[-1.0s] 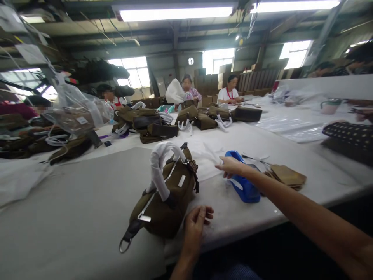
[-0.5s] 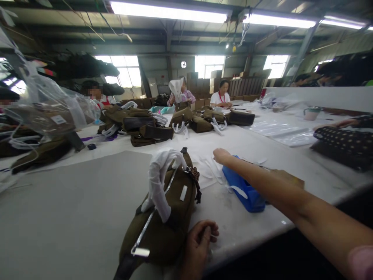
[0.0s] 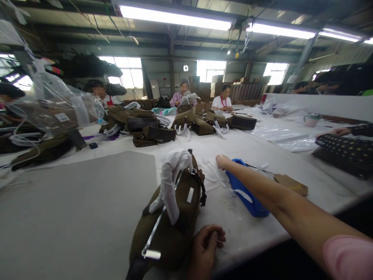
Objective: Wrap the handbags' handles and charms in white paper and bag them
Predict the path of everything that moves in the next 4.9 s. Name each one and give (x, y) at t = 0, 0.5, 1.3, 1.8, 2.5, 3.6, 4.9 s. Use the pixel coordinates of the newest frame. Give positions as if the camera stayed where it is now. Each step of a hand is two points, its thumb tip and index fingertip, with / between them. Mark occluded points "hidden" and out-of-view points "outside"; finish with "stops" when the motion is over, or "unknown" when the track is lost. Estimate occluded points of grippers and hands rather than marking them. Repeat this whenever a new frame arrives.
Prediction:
white oblong paper tag: hidden (214, 149) (239, 174) (253, 186) (216, 205) (184, 138) (177, 145)
left hand: (217, 231)/(221, 231) (224, 235)/(224, 232) (224, 186)/(214, 180) (238, 159)/(229, 155) (201, 191)/(192, 173) (194, 135)/(183, 135) (200, 130)/(176, 119)
right hand: (211, 164)/(214, 163) (215, 152)/(216, 153) (257, 183)/(247, 183) (285, 194)/(275, 181) (244, 218)/(243, 230) (205, 151)/(197, 154) (200, 157)/(189, 161)

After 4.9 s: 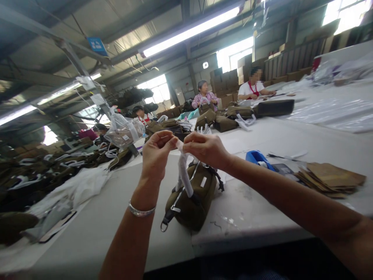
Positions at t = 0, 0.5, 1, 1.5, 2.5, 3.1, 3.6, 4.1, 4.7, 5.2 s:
olive handbag with white-wrapped handles: (194, 196) (196, 195) (204, 184) (201, 182) (201, 182) (201, 182) (201, 182) (196, 185) (194, 182) (190, 181)
brown knotted tassel charm: (219, 179) (219, 179) (226, 185) (223, 177) (223, 177) (223, 177) (217, 177) (221, 187) (219, 184) (217, 179)
white oblong paper tag: (180, 145) (184, 154) (188, 163) (192, 171) stops
left hand: (177, 138)/(169, 133) (193, 152)/(191, 160) (195, 148)/(194, 140) (191, 172)/(187, 156) (248, 208)/(242, 193) (254, 223)/(263, 244) (209, 186)/(206, 178) (219, 194)/(216, 189) (215, 186)/(210, 175) (212, 186)/(209, 177)
right hand: (186, 151)/(183, 154) (227, 157)/(221, 154) (255, 190)/(248, 187) (235, 177)/(237, 181) (271, 194)/(269, 203) (247, 217)/(240, 215) (219, 179)/(217, 179) (222, 207)/(218, 207) (227, 191)/(224, 191) (225, 177)/(220, 176)

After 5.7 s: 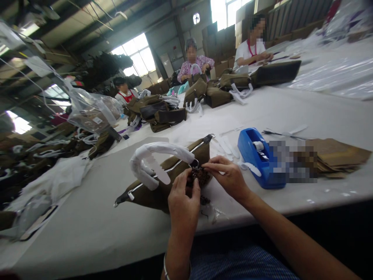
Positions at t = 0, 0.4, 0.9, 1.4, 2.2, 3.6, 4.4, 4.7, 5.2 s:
brown knotted tassel charm: (199, 176) (198, 179) (197, 178) (198, 180) (192, 167) (204, 180) stops
left hand: (194, 180)/(192, 170) (192, 181)/(191, 172) (188, 180)/(189, 171) (189, 181)/(189, 173) (185, 164)/(187, 162) (203, 172)/(208, 169) (203, 174)/(203, 162) (201, 175)/(202, 164) (202, 176)/(204, 166)
right hand: (208, 169)/(202, 167) (205, 171)/(201, 169) (204, 171)/(202, 170) (203, 174)/(201, 173) (195, 162)/(191, 162) (215, 170)/(215, 163) (208, 172)/(208, 170) (211, 171)/(209, 172) (210, 173)/(207, 174)

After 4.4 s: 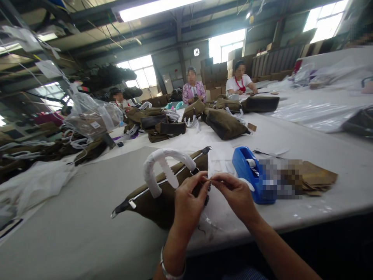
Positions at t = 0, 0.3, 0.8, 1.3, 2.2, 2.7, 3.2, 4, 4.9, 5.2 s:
olive handbag with white-wrapped handles: (163, 196) (163, 196) (163, 196) (163, 196) (176, 187) (173, 190) stops
brown knotted tassel charm: (207, 189) (208, 187) (207, 188) (204, 184) (186, 197) (188, 197) (189, 198) (188, 207) (192, 211) (192, 206)
white wrapping paper sheet: hidden hidden hidden hidden hidden (210, 149) (228, 125) (258, 157) (202, 236) (197, 229)
left hand: (207, 184)/(207, 173) (205, 185)/(207, 174) (205, 186)/(208, 176) (193, 189)/(191, 181) (191, 195)/(180, 181) (190, 198)/(184, 185) (193, 198)/(182, 184) (191, 203)/(187, 196) (192, 207)/(196, 213) (193, 207)/(197, 219)
right hand: (212, 182)/(212, 181) (213, 182)/(212, 182) (213, 184)/(210, 184) (220, 173)/(216, 167) (218, 173)/(211, 167) (207, 151)/(209, 148) (207, 136)/(211, 136) (267, 163)/(264, 157) (203, 209)/(196, 219) (200, 202)/(200, 220)

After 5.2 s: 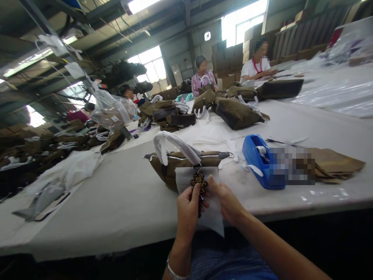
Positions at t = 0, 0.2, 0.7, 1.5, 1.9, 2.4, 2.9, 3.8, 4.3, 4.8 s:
white wrapping paper sheet: (204, 201) (203, 201) (200, 205) (202, 196) (200, 206) (198, 199) (194, 191) (189, 188) (198, 208) (199, 195)
left hand: (200, 184)/(205, 194) (200, 187)/(204, 198) (183, 185)/(193, 182) (196, 186)/(196, 183) (194, 187)/(193, 182) (194, 187)/(192, 179) (191, 189)/(185, 174) (195, 193)/(186, 175) (195, 191)/(194, 182) (204, 187)/(198, 183)
right hand: (207, 179)/(206, 194) (199, 184)/(201, 191) (199, 181)/(196, 180) (211, 191)/(206, 190) (205, 197)/(199, 201) (198, 189)/(201, 190) (196, 184)/(199, 194) (194, 188)/(198, 202) (200, 183)/(208, 199) (204, 182)/(202, 189)

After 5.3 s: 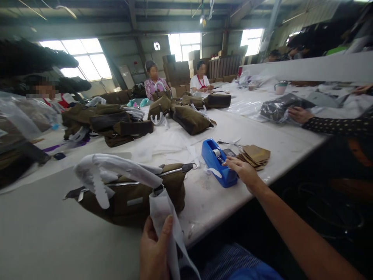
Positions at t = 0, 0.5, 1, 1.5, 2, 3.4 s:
white wrapping paper sheet: (166, 226) (166, 226) (167, 225) (170, 235) (162, 237) (172, 233)
piece of clear tape: (223, 159) (234, 172) (239, 183) (171, 221) (161, 211) hidden
left hand: (170, 215)/(164, 211) (170, 215)/(163, 211) (170, 216)/(163, 210) (171, 218)/(166, 212) (165, 228)/(165, 215) (174, 213)/(173, 212)
right hand: (226, 159)/(225, 165) (241, 176)/(237, 176) (244, 185)/(239, 183) (175, 221)/(178, 222) (160, 209)/(178, 213) (188, 256)/(183, 252)

